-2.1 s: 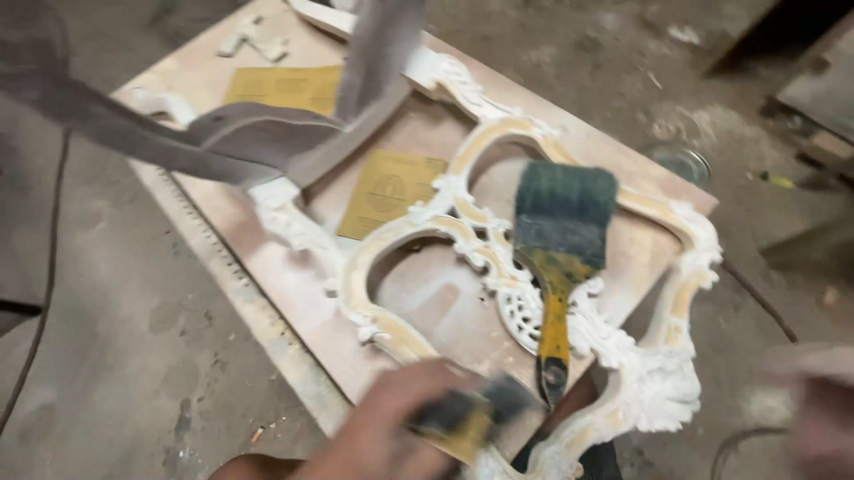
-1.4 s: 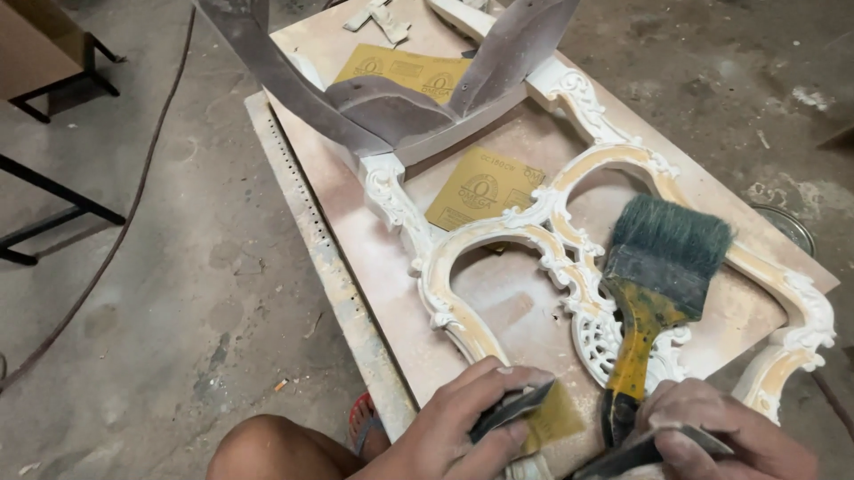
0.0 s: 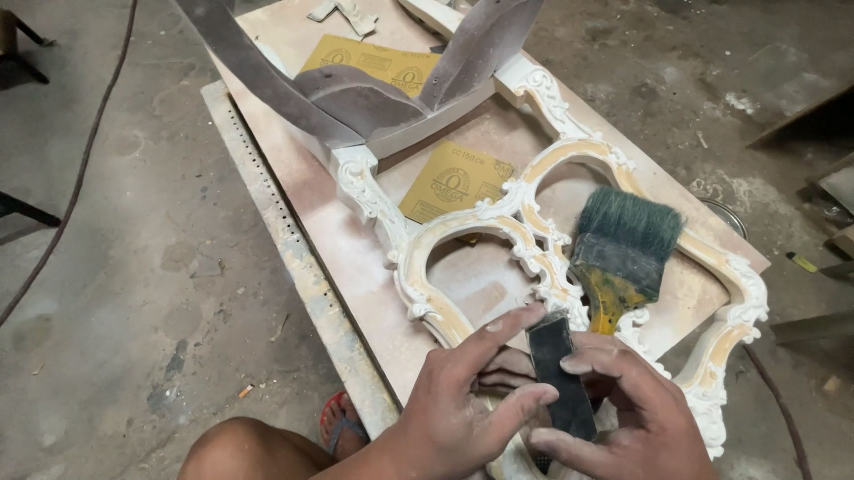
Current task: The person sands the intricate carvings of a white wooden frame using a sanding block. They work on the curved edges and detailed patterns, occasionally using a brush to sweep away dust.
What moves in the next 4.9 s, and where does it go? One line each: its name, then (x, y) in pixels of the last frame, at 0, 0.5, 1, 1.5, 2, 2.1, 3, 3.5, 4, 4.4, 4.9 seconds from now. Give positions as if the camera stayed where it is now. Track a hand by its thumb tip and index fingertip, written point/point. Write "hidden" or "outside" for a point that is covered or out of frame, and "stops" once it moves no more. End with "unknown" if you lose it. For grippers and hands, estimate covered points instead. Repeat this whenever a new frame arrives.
folded black sandpaper block: (562, 379) (552, 389) (480, 368) (464, 225) (445, 216) (435, 230) (427, 230) (422, 242) (414, 239) (471, 249) (461, 278)
left hand: (553, 391)/(541, 308) (523, 383)/(519, 339) (454, 400)/(460, 385) (414, 334)/(401, 294) (384, 303)/(371, 307) (389, 306)/(373, 309) (398, 310)/(390, 301) (394, 310)/(391, 296) (390, 307)/(387, 304) (395, 307)/(389, 304) (390, 297)/(384, 287)
right hand: (538, 439)/(564, 370) (536, 412)/(561, 390) (507, 398)/(493, 371) (454, 251)/(431, 228) (442, 241)/(416, 220) (439, 247)/(412, 226) (428, 255)/(402, 234) (421, 274)/(397, 264) (419, 278)/(396, 272) (459, 271)/(455, 242) (442, 286)/(442, 290)

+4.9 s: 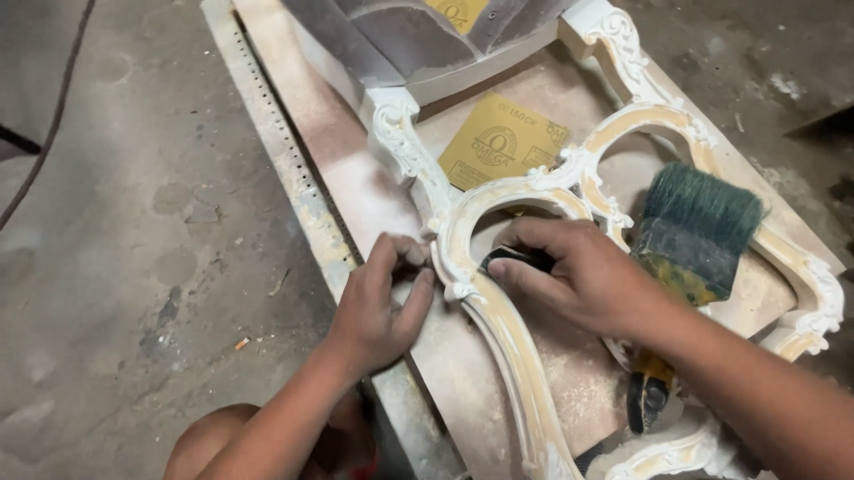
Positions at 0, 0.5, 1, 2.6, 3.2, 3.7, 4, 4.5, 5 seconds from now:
folded black sandpaper block: (518, 261) (494, 267) (517, 289) (482, 264) (463, 263) (461, 264) (459, 266) (478, 261) (466, 257)
left hand: (426, 274)/(419, 262) (415, 269)/(415, 258) (470, 312)/(459, 251) (482, 289)/(469, 278) (482, 278)/(478, 267) (475, 287)/(470, 278) (487, 282)/(471, 272) (493, 285)/(486, 275) (488, 278)/(480, 273)
right hand: (495, 270)/(490, 273) (462, 281)/(473, 272) (491, 258)/(505, 244) unknown

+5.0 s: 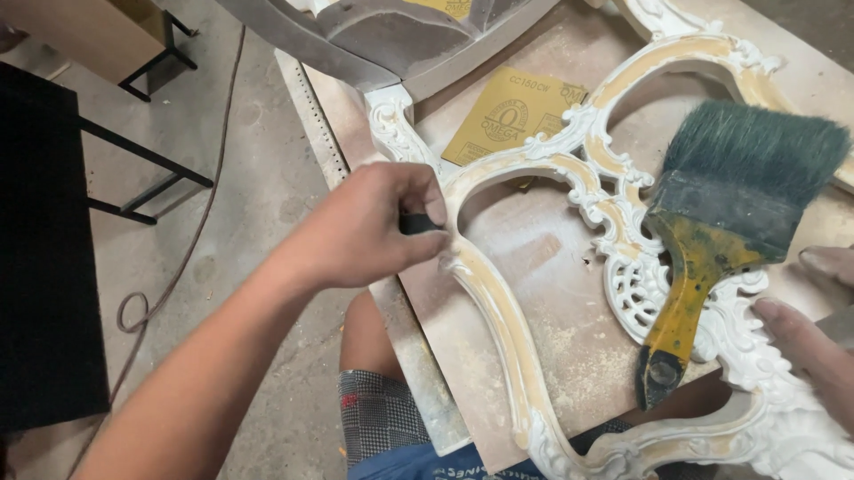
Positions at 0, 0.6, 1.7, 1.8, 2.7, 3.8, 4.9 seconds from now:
folded black sandpaper block: (419, 224) (428, 230) (466, 247) (459, 248) (459, 247) (454, 248) hidden
left hand: (446, 242)/(431, 237) (442, 245)/(430, 236) (461, 258)/(439, 254) (460, 259)/(432, 252) (446, 245)/(427, 251) (436, 242)/(422, 247) (417, 261)/(415, 258)
right hand: (755, 293)/(755, 303) (757, 290)/(756, 311) (761, 285)/(762, 305) (760, 286)/(759, 301) (777, 299)/(764, 313) (775, 304)/(769, 314) (774, 295)/(778, 307)

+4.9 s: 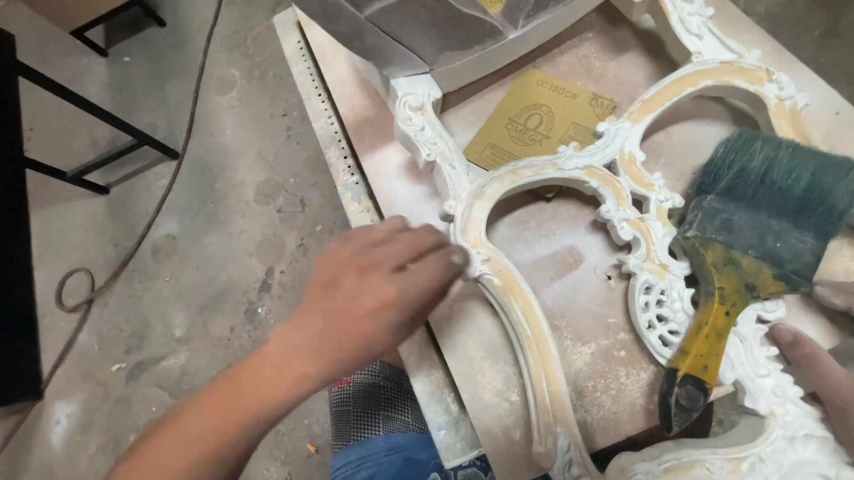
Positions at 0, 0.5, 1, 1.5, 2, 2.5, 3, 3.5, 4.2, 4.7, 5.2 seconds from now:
folded black sandpaper block: hidden (369, 272) (368, 250) (388, 260) (402, 286) (415, 313) (544, 347) (492, 292) (517, 287) (530, 259) (534, 260)
left hand: (461, 269)/(457, 265) (469, 299)/(484, 275) (469, 286)/(468, 278) (481, 292)/(491, 276) (482, 303)/(466, 285) (438, 319)/(430, 299) (448, 329)/(451, 289) (411, 278)/(407, 276) (417, 268)/(418, 262) (434, 274)/(438, 227) (449, 280)/(445, 223)
right hand: (769, 315)/(766, 325) (770, 312)/(779, 323) (776, 311)/(775, 322) (778, 314)/(774, 330) (782, 317)/(798, 305) (803, 306)/(794, 334) (533, 381)/(516, 313) (484, 262)/(506, 294) (504, 260)/(510, 271) (503, 258)/(517, 260) (508, 258)/(524, 263)

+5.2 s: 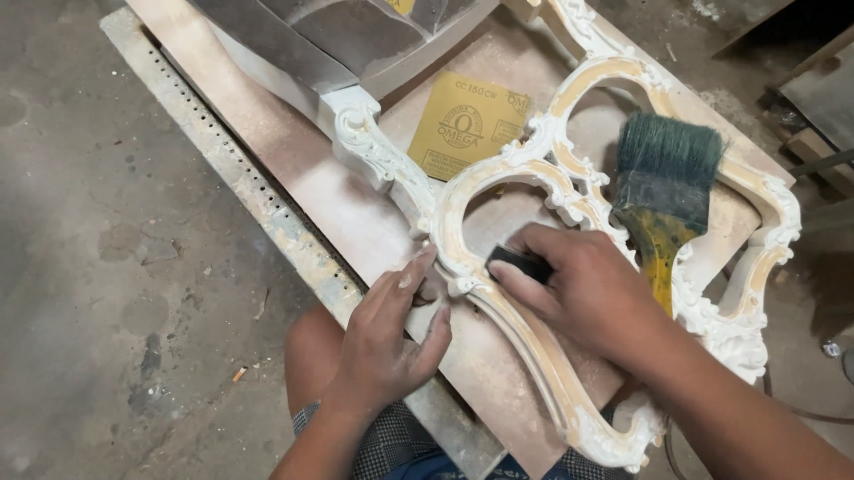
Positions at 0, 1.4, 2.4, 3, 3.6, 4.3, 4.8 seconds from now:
folded black sandpaper block: (522, 267) (452, 383) (381, 380) (405, 362) (443, 271) (537, 250) (532, 287)
wide paintbrush with yellow handle: (660, 231) (583, 192) (533, 136) (708, 187) (668, 205) stops
left hand: (444, 308)/(434, 251) (463, 377)/(447, 388) (387, 371)/(396, 369) (414, 359)/(425, 334) (459, 274)/(460, 266) (429, 242)/(424, 206) (430, 241)/(450, 211)
right hand: (500, 271)/(509, 271) (605, 191)/(596, 193) (551, 124)/(572, 112) (719, 247)/(698, 227) (716, 282)/(698, 233) (512, 257)/(509, 251) (479, 258)/(488, 261)

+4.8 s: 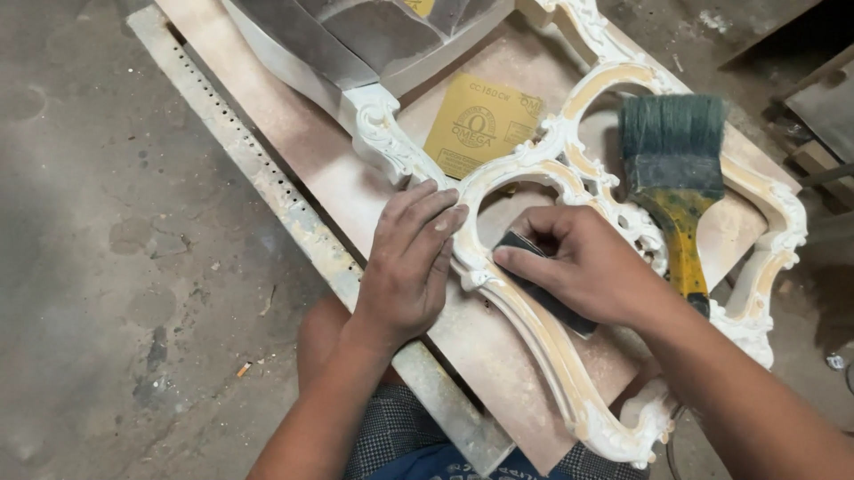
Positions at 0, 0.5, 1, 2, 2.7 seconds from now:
folded black sandpaper block: (546, 284) (535, 282) (548, 270) (544, 264) (550, 288)
left hand: (449, 236)/(469, 208) (443, 235)/(466, 210) (438, 233)/(464, 209) (434, 231)/(462, 210) (424, 237)/(459, 211)

